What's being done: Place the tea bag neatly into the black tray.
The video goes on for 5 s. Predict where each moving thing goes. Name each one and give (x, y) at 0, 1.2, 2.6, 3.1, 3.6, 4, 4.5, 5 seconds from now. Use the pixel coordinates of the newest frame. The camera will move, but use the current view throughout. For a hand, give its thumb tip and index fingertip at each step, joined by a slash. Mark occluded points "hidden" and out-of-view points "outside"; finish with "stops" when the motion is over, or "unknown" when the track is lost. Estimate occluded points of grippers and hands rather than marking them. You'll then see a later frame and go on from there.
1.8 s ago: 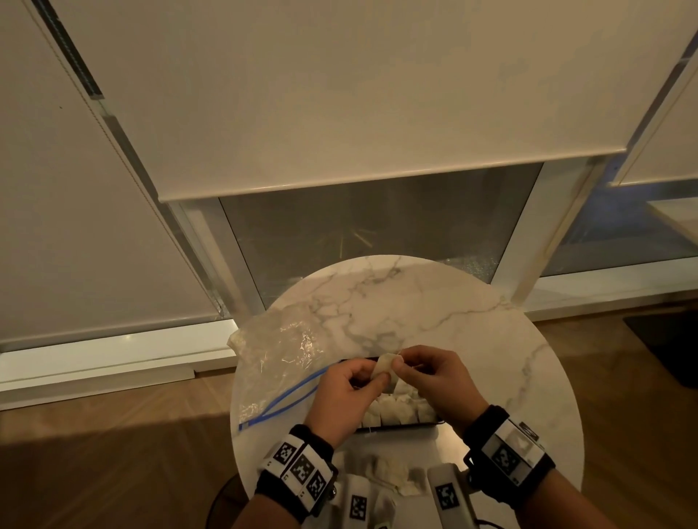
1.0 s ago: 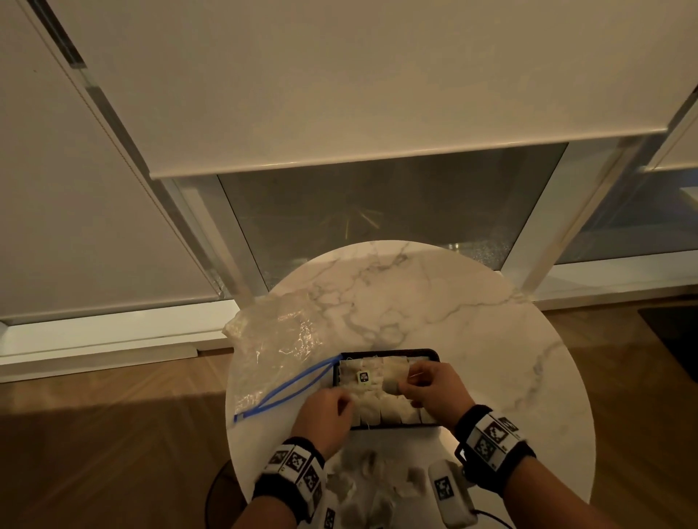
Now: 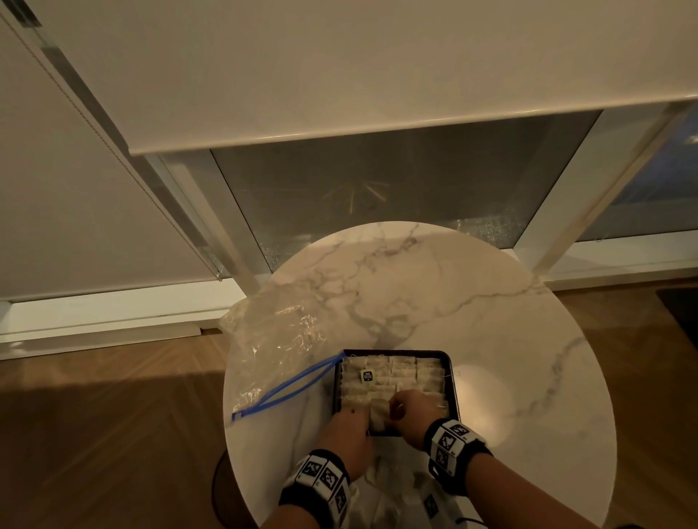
white tea bag: hidden hidden (423, 489) (429, 496) (433, 473) (423, 466) (426, 474) (427, 468)
white tea bag: hidden hidden (334, 465) (327, 468) (343, 443) (365, 446) hidden hidden
left hand: (369, 427)/(371, 413) (371, 421)/(370, 415) (324, 482)/(314, 458) (327, 467)/(322, 466) (344, 450)/(350, 434) (371, 456)/(365, 416) (417, 458)/(410, 425) (425, 461)/(429, 461)
right hand: (390, 423)/(387, 417) (371, 405)/(372, 415) (409, 498)/(421, 479) (431, 499)/(437, 490) (430, 459)/(432, 463) (425, 450)/(430, 455) (427, 469)/(432, 475) (433, 464)/(432, 464)

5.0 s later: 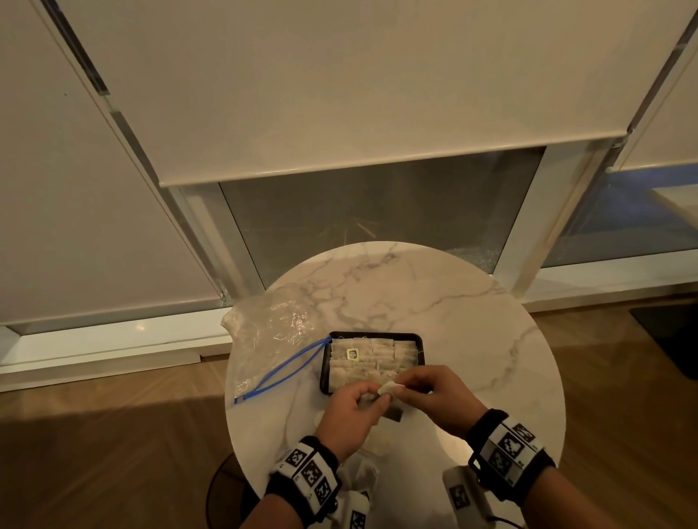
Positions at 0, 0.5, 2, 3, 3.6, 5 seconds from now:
white tea bag: (389, 398) (391, 391) (388, 383) (380, 384) (385, 373) hidden
white tea bag: hidden hidden hidden hidden (340, 361) (345, 344)
left hand: (388, 394)/(392, 396) (381, 389)/(377, 371) (327, 384)/(311, 371) (353, 385)/(326, 380) (339, 360)/(331, 338) (354, 337)/(356, 352)
right hand: (392, 391)/(392, 392) (393, 388)/(394, 394) (394, 372)/(393, 373) (386, 381)/(383, 373) (385, 338)/(387, 337) (352, 336)/(354, 340)

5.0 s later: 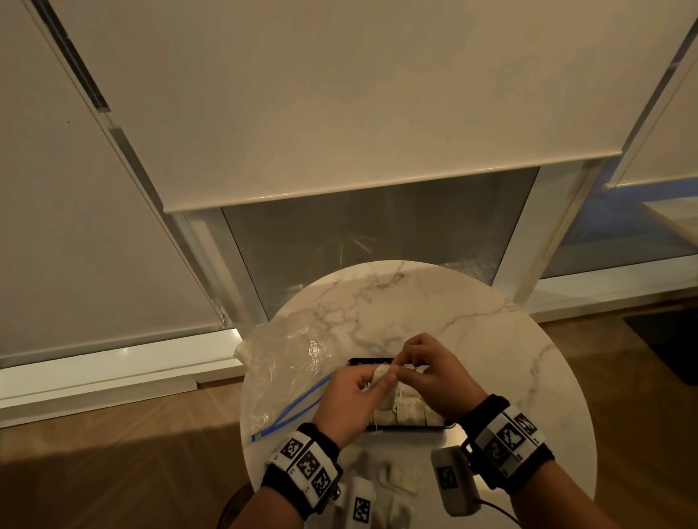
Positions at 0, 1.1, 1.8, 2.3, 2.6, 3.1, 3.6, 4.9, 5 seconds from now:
white tea bag: (383, 378) (424, 384) (422, 407) (439, 412) (436, 413) (436, 413) (436, 413) hidden hidden
white tea bag: (401, 477) (401, 477) (401, 477) (401, 477) (401, 477) (401, 477) (397, 477) (397, 368) (399, 366)
left hand: (393, 371)/(398, 388) (423, 390)/(424, 385) (420, 411)/(415, 407) (437, 410)/(435, 427) (416, 395)/(413, 394) (350, 443)/(350, 443) (345, 463)/(345, 461) (409, 379)/(407, 387) (410, 377)/(405, 386)
right hand: (389, 370)/(393, 374) (434, 382)/(429, 371) (450, 412)/(454, 408) (450, 411)/(455, 407) (458, 406)/(463, 416) (446, 466)/(447, 468) (408, 480)/(409, 474) (401, 365)/(405, 367) (403, 362)/(406, 365)

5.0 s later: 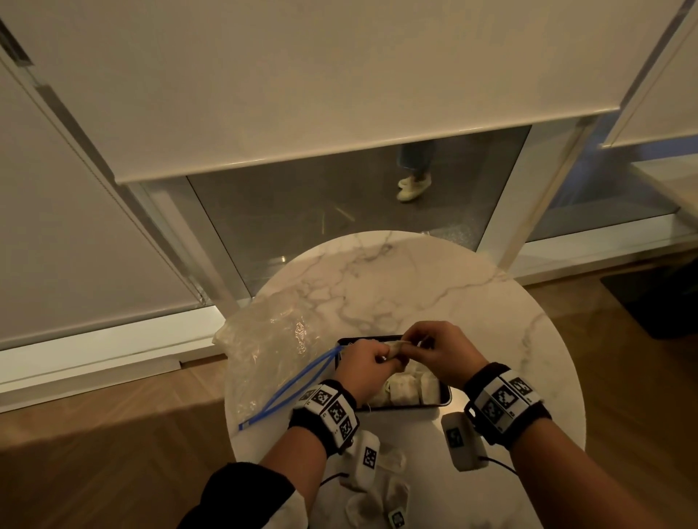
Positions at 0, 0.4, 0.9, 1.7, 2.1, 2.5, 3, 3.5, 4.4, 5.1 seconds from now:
white tea bag: (395, 350) (408, 351) (426, 359) (424, 359) (431, 359) (430, 373) (424, 382) (426, 379) (425, 386) (425, 386)
left hand: (406, 361)/(401, 372) (415, 360)/(416, 370) (430, 369)/(416, 383) (421, 356)/(419, 351) (414, 359)/(415, 357) (404, 394)/(403, 384) (398, 396)/(394, 388) (403, 382)/(402, 382) (412, 387)/(409, 387) (413, 390)/(419, 388)
right hand: (398, 347)/(402, 350) (414, 349)/(416, 350) (432, 351)/(433, 352) (421, 371)/(432, 373) (436, 361)/(438, 361) (435, 377)/(436, 375) (430, 386)/(429, 384) (435, 381)/(431, 378) (451, 377)/(450, 375) (436, 401)/(423, 398)

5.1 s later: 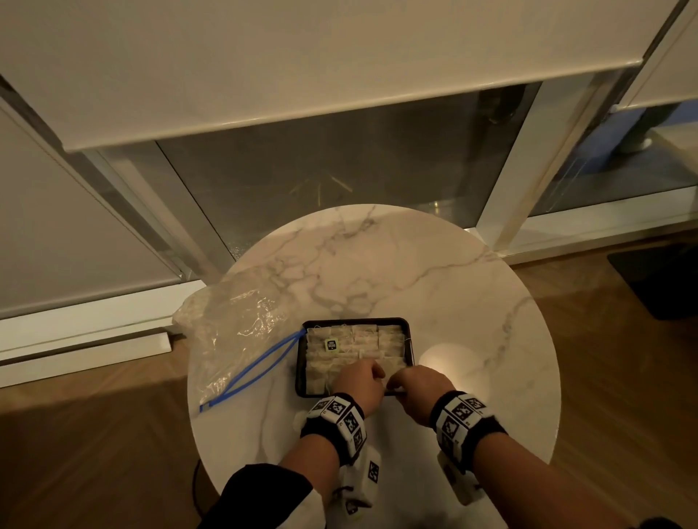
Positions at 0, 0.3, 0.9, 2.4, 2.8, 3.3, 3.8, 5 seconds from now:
white tea bag: hidden hidden hidden (318, 431) (317, 429) (315, 413) (314, 407) (329, 365)
left hand: (376, 377)/(383, 375) (367, 378)/(372, 372) (330, 380)/(334, 377) (304, 424)/(297, 419) (304, 421)/(304, 415) (313, 412)/(313, 406) (312, 400)/(312, 385) (329, 373)/(323, 376)
right hand: (399, 390)/(387, 386) (391, 395)/(380, 393) (390, 397)/(385, 392) (363, 443)/(366, 436) (369, 437)/(370, 433) (329, 421)/(332, 412) (313, 401)/(314, 405) (328, 360)/(328, 364)

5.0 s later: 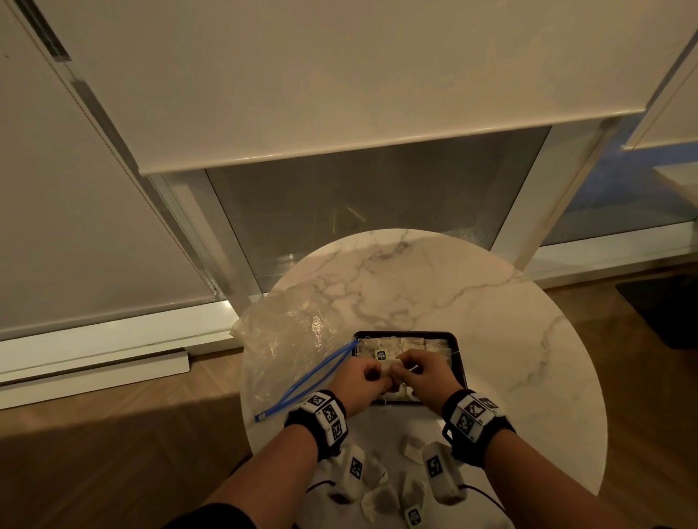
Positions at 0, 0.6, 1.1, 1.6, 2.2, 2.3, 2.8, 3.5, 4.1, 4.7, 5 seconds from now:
white tea bag: (392, 372) (391, 370) (395, 366) (390, 382) (367, 381) (366, 383) (366, 380) (382, 386) (377, 382) stops
left hand: (392, 379)/(385, 383) (392, 376)/(391, 381) (373, 370)/(374, 365) (366, 391)/(357, 370) (363, 398)/(355, 370) (362, 397)/(354, 371) (366, 389)/(357, 367) (378, 402)/(370, 379) (373, 395)/(369, 393) (377, 403)/(371, 397) (379, 404)/(375, 399)
right hand: (391, 366)/(392, 370) (393, 370)/(394, 374) (399, 366)/(404, 371) (396, 374)/(404, 377) (373, 391)/(376, 385) (373, 393)/(373, 388) (378, 387)/(374, 382) (390, 380)/(391, 381) (385, 405)/(381, 395) (384, 396)/(393, 408) (381, 393)/(392, 408)

